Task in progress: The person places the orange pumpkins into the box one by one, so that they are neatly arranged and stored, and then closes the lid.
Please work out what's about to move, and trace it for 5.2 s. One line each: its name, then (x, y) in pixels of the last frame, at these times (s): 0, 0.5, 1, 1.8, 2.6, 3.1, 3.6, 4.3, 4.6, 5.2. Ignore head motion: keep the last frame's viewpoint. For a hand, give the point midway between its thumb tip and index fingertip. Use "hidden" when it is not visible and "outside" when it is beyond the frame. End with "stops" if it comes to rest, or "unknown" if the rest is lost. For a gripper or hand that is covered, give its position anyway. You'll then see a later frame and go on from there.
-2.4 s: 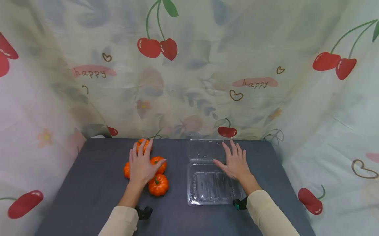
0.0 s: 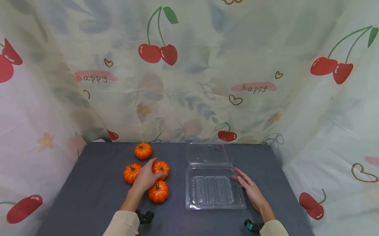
small orange pumpkin: (160, 170) (161, 166) (167, 158) (177, 155) (194, 168) (205, 177) (216, 183) (227, 191) (226, 192) (227, 195)
left hand: (162, 163) (164, 160) (171, 154) (180, 151) (196, 164) (207, 174) (216, 180) (225, 188) stops

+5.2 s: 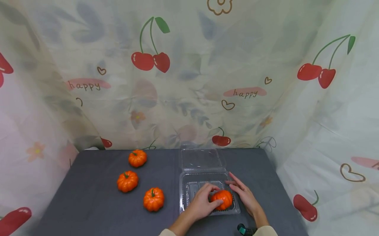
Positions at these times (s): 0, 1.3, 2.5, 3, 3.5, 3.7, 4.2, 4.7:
left hand: (221, 191) (209, 175) (183, 171) (171, 174) (163, 177) (162, 179) (162, 187) (162, 186)

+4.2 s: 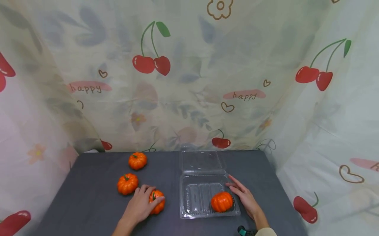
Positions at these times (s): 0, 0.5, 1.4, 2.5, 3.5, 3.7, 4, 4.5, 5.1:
small orange pumpkin: (156, 202) (156, 200) (165, 179) (189, 180) (196, 196) (197, 198) (197, 200) stops
left hand: (162, 189) (162, 188) (168, 172) (190, 177) (197, 192) (198, 194) (198, 197) (198, 196) (199, 194)

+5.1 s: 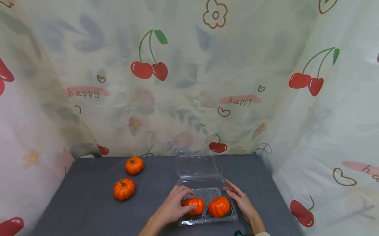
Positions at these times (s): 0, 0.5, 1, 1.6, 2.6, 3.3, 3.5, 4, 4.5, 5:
small orange pumpkin: (124, 189) (124, 189) (124, 189) (124, 189) (124, 189) (126, 189) (127, 188) (130, 182) (139, 178) (152, 174)
left hand: (196, 198) (188, 183) (177, 173) unknown

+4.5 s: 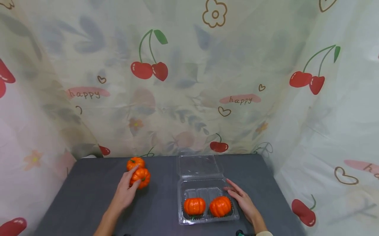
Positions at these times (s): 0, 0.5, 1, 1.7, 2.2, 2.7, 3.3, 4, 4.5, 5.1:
small orange pumpkin: (140, 178) (153, 174) (166, 171) (187, 176) (192, 183) (192, 186) (192, 189) stops
left hand: (142, 170) (157, 169) (167, 167) (187, 174) (191, 181) (191, 184) (193, 186) (192, 187) (192, 185) (187, 172)

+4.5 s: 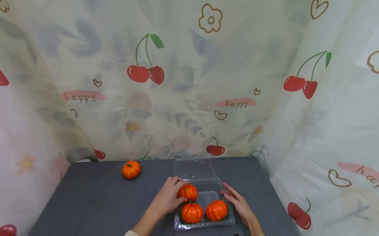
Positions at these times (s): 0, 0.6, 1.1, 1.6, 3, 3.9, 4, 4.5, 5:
small orange pumpkin: (131, 170) (131, 170) (131, 170) (131, 170) (131, 170) (135, 168) (135, 168) (137, 167) (140, 163)
left hand: (189, 188) (183, 176) (174, 168) (164, 166) (133, 161) (134, 166) (136, 166) (138, 163) (141, 159)

